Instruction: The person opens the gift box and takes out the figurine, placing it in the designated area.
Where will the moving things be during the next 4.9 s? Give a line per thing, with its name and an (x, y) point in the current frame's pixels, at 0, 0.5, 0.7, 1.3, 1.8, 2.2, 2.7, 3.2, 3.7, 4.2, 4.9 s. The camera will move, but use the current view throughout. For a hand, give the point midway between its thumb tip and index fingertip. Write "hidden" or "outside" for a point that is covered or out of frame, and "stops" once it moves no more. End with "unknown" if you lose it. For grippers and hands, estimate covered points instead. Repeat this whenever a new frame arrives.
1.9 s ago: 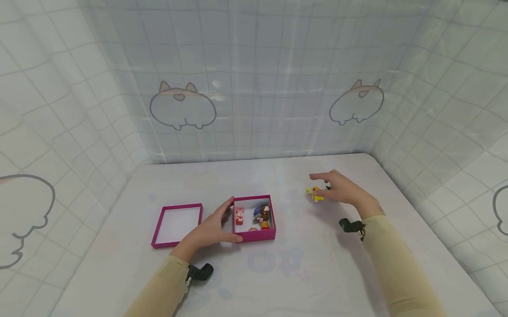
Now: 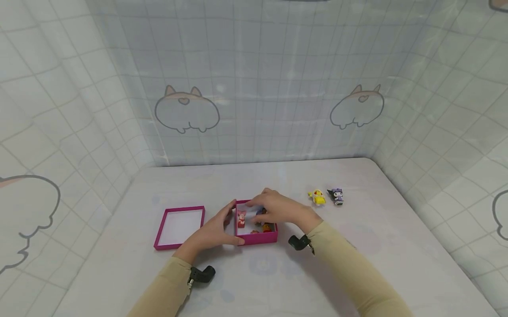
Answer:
pink and red pig figurine: (241, 219) (241, 219) (241, 219) (242, 222) (242, 222) hidden hidden hidden (243, 223) (245, 219) (258, 202)
right hand: (242, 216) (236, 222) (237, 226) (236, 226) (236, 229) (237, 227) (237, 227) (236, 229) (236, 228) (237, 225) (248, 205)

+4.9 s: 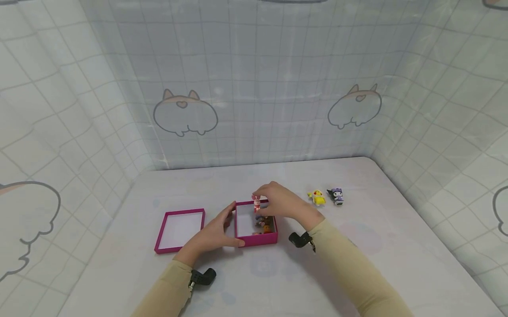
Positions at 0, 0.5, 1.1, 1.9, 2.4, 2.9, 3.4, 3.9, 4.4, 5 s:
pink and red pig figurine: (257, 203) (280, 190) (298, 192) (296, 197) stops
right hand: (248, 207) (271, 193) (290, 194) (289, 200) (288, 201) (288, 200) (288, 199) (279, 192) (265, 200) (254, 215)

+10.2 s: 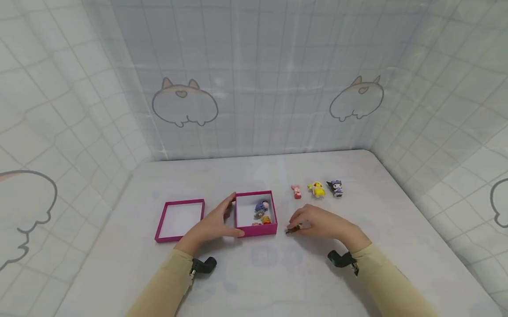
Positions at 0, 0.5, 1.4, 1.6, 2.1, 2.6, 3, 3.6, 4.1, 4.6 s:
dark brown monkey figurine: (293, 229) (297, 224) (300, 227) (300, 228) (298, 226) (295, 210) (288, 198) (282, 191) stops
right hand: (286, 234) (288, 231) (291, 236) (291, 237) (289, 234) (286, 215) (280, 202) (272, 194) stops

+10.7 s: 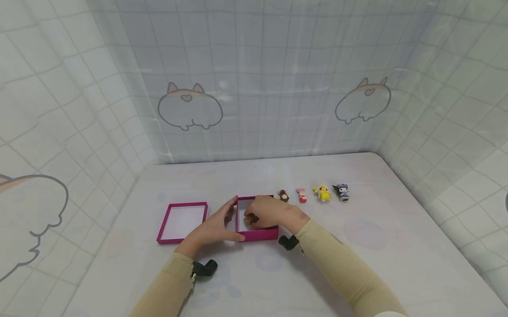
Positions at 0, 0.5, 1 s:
small beige figurine: (251, 218) (254, 208) (267, 204)
right hand: (242, 225) (246, 212) (258, 208)

